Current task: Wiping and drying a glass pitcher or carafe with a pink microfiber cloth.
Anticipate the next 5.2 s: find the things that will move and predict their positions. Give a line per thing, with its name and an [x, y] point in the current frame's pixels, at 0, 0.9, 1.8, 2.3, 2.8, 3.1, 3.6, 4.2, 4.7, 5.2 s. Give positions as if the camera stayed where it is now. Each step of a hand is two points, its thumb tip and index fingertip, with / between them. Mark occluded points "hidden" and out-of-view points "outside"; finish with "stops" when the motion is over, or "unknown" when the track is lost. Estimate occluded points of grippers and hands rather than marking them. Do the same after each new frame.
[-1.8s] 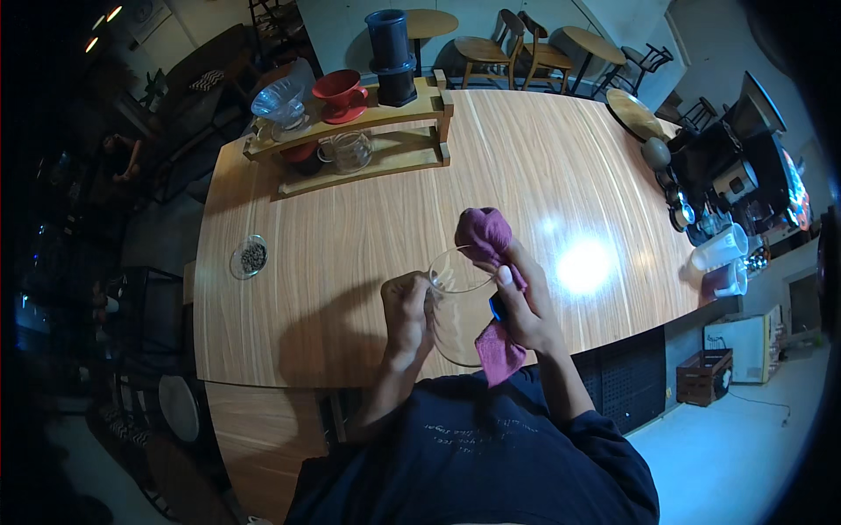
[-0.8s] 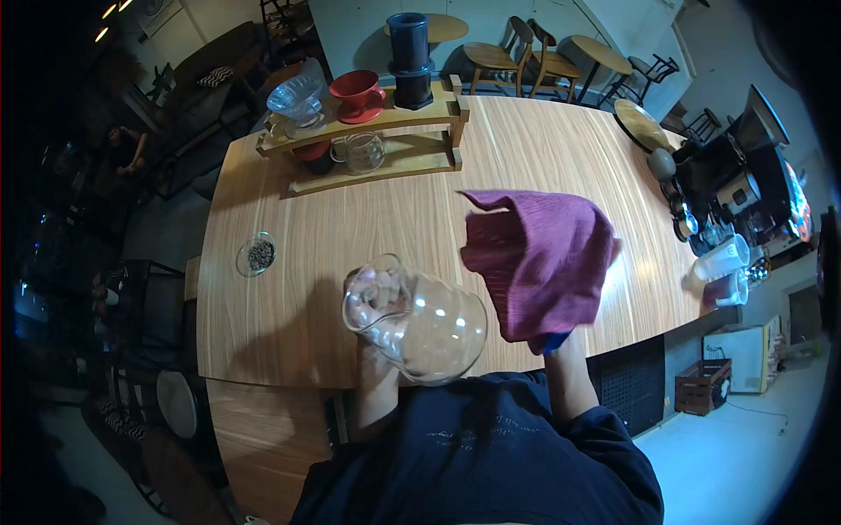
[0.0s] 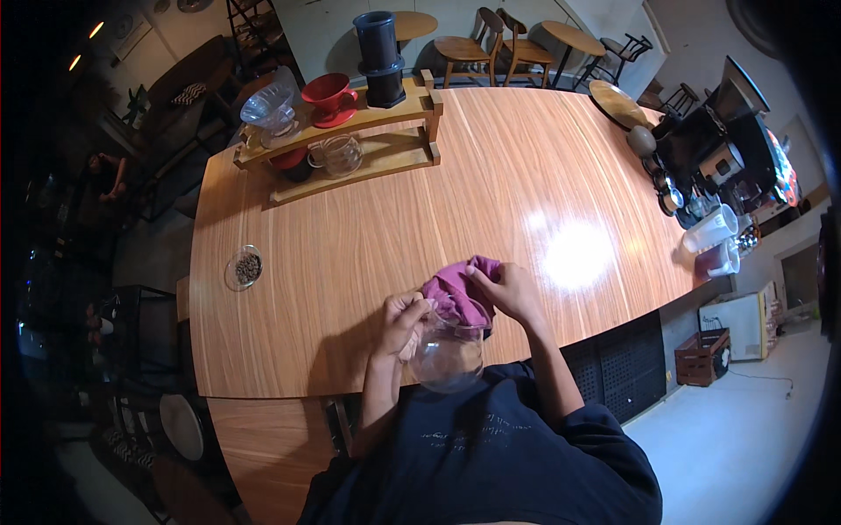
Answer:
large clear glass carafe: [447, 344] [404, 311] [420, 278] [425, 281] [411, 263] [425, 289] [403, 270] [398, 247] [443, 234] [445, 240]
pink microfiber cloth: [460, 293] [479, 257] [521, 245] [464, 259] [475, 281] [492, 254] [503, 266] [484, 248] [501, 254] [501, 245]
left hand: [429, 302]/[421, 316] [379, 272]/[370, 293] [372, 254]/[390, 253] [379, 256]/[390, 274] [341, 250]/[361, 261] [382, 258]/[406, 263] [368, 281]/[400, 280] [403, 309]/[415, 290] [466, 304]/[468, 279] [452, 301]/[462, 282]
right hand: [469, 269]/[484, 284] [485, 255]/[477, 235] [489, 274]/[493, 245] [434, 298]/[440, 246] [433, 329]/[449, 264] [472, 291]/[455, 248] [435, 281]/[452, 222] [431, 297]/[450, 226] [442, 288]/[457, 227] [456, 289]/[479, 236]

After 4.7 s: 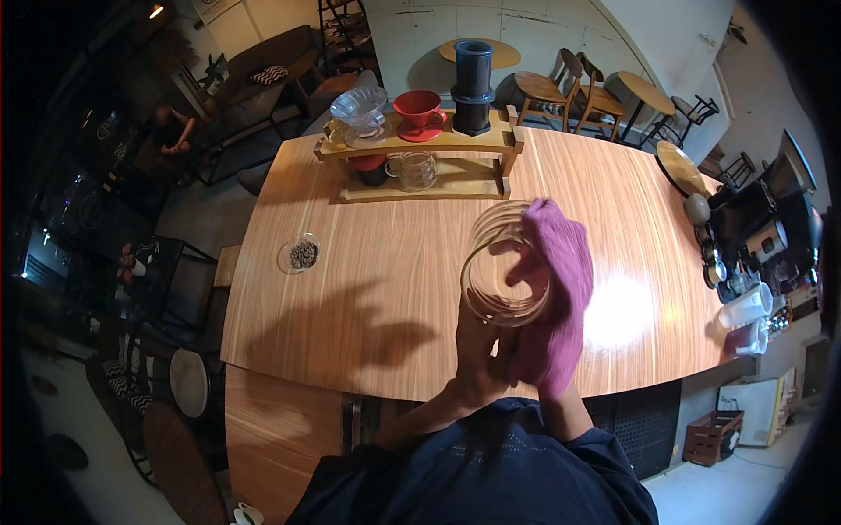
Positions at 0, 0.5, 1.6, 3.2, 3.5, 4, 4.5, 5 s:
large clear glass carafe: [509, 265] [510, 271] [496, 317] [495, 318] [505, 314] [487, 399] [504, 322] [497, 280]
pink microfiber cloth: [555, 295] [556, 287] [555, 314] [524, 359] [559, 345] [548, 392] [543, 312] [548, 312]
left hand: [516, 333]/[523, 311] [505, 328]/[515, 313] [484, 319]/[477, 346] [512, 387]/[475, 389] [516, 356]/[486, 375] [512, 309]/[510, 329] [480, 282]/[492, 304] [454, 277]/[466, 298]
right hand: [494, 315]/[519, 262] [506, 319]/[536, 274] [494, 310]/[499, 266] [498, 381]/[495, 359] [510, 365]/[516, 339] [543, 440]/[546, 401] [525, 341]/[515, 310] [490, 353]/[499, 317]

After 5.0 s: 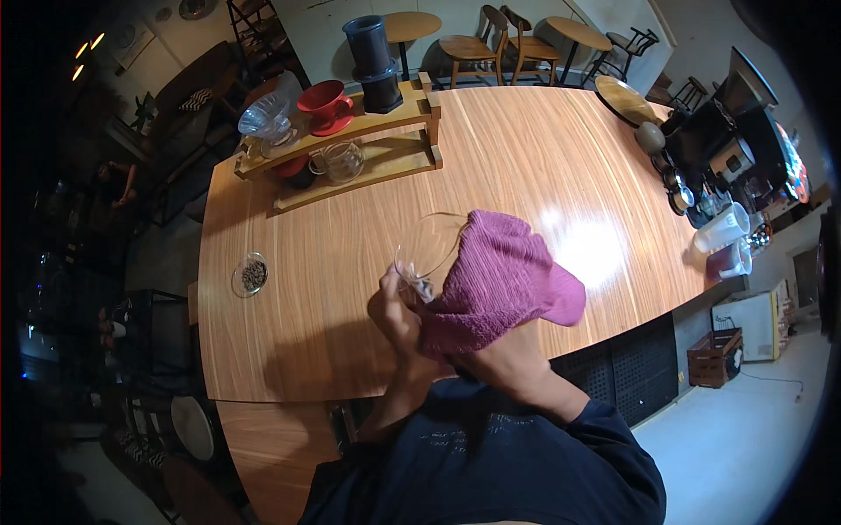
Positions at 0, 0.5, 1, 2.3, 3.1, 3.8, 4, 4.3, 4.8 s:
large clear glass carafe: [434, 260] [458, 291] [426, 289] [417, 317] [423, 315] [418, 314] [417, 317] [424, 320] [429, 316]
pink microfiber cloth: [494, 282] [492, 303] [453, 289] [455, 286] [476, 293] [468, 295] [475, 298] [480, 299] [484, 297]
left hand: [387, 267]/[404, 286] [464, 312]/[463, 317] [420, 286]/[400, 271] [447, 341]/[409, 290] [418, 323]/[426, 281] [429, 321]/[414, 281] [441, 329]/[412, 280] [453, 334]/[421, 290] [460, 334]/[431, 279]
right hand: [442, 339]/[441, 300] [467, 316]/[458, 277] [440, 297]/[433, 281] [444, 286]/[445, 295] [458, 297]/[445, 286] [442, 315]/[435, 282] [446, 315]/[444, 292] [455, 308]/[456, 294] [464, 300]/[461, 297]

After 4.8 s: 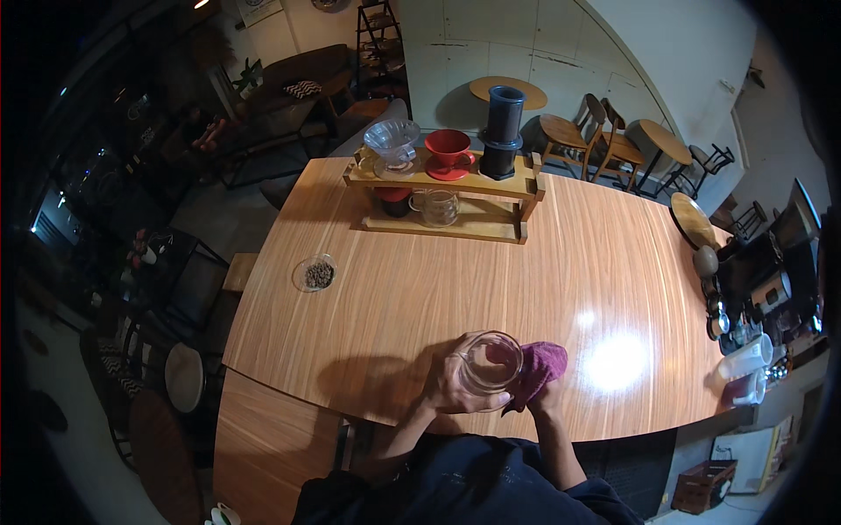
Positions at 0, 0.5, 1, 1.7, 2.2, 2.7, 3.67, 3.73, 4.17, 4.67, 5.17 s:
large clear glass carafe: [486, 369] [481, 342] [521, 356] [508, 330] [495, 306] [511, 321] [499, 338] [509, 344] [477, 360] [494, 351] [501, 319]
pink microfiber cloth: [536, 369] [518, 358] [552, 347] [536, 347] [534, 367] [532, 388] [542, 403] [542, 403] [522, 419] [536, 391] [546, 332]
left hand: [507, 392]/[499, 338] [498, 353]/[474, 315] [490, 365]/[497, 312] [499, 360]/[469, 295] [512, 353]/[448, 291] [527, 396]/[457, 308] [470, 412]/[451, 311] [463, 369]/[483, 300] [471, 413]/[471, 308] [474, 407]/[462, 327] [503, 383]/[506, 356]
right hand: [519, 366]/[516, 362] [500, 357]/[513, 326] [550, 342]/[545, 323] [506, 355]/[513, 326] [497, 396]/[496, 363] [511, 414]/[500, 385] [507, 411]/[512, 386] [496, 394]/[502, 370] [485, 409]/[492, 388] [508, 390]/[510, 357] [515, 329]/[519, 318]

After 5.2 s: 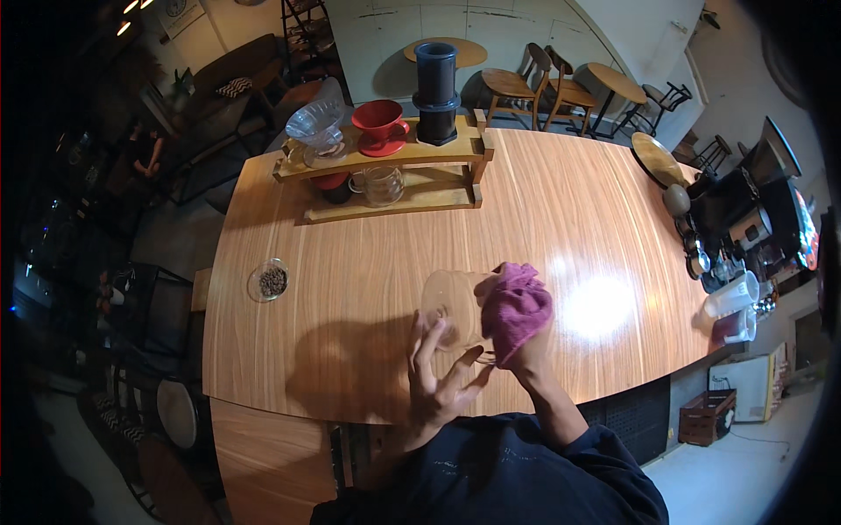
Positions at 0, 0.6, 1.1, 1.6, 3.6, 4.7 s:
large clear glass carafe: [460, 312] [469, 255] [444, 199] [451, 186] stops
pink microfiber cloth: [515, 308] [521, 272] [528, 293] [526, 291] [516, 292] [442, 309]
small clear glass pitcher: [382, 186] [382, 186] [382, 186] [382, 186] [433, 281] hidden
left hand: [480, 366]/[476, 341] [473, 303]/[470, 298] [448, 241]/[446, 243] [451, 210]/[446, 215] [437, 303]/[414, 310] [442, 340]/[428, 316]
right hand: [480, 311]/[483, 298] [501, 279]/[501, 261] [536, 308]/[542, 288] [531, 284]/[532, 275] [500, 296]/[497, 284] [476, 296]/[477, 275]

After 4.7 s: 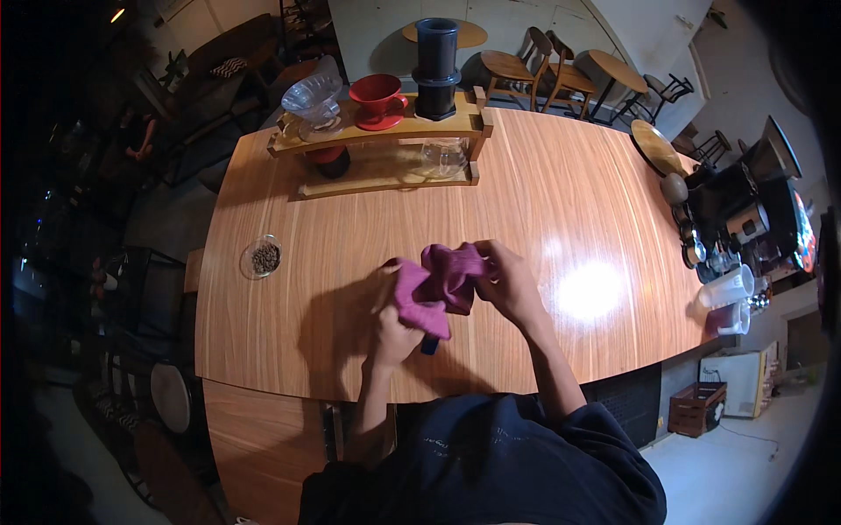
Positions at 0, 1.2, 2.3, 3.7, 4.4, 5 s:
pink microfiber cloth: [436, 285] [443, 288] hidden [451, 301] [469, 352] [468, 369]
small clear glass pitcher: hidden [435, 294] [430, 300] [442, 325] [468, 364] [468, 365]
left hand: [436, 317]/[422, 293] [432, 293]/[429, 280] [419, 314]/[417, 307] [430, 312]/[423, 309] [468, 349]/[450, 357] [466, 329]/[457, 334]
right hand: [472, 272]/[473, 251] [444, 281]/[437, 256] [429, 309]/[430, 302] [482, 316]/[466, 299] [490, 370]/[490, 366] [487, 363]/[482, 362]

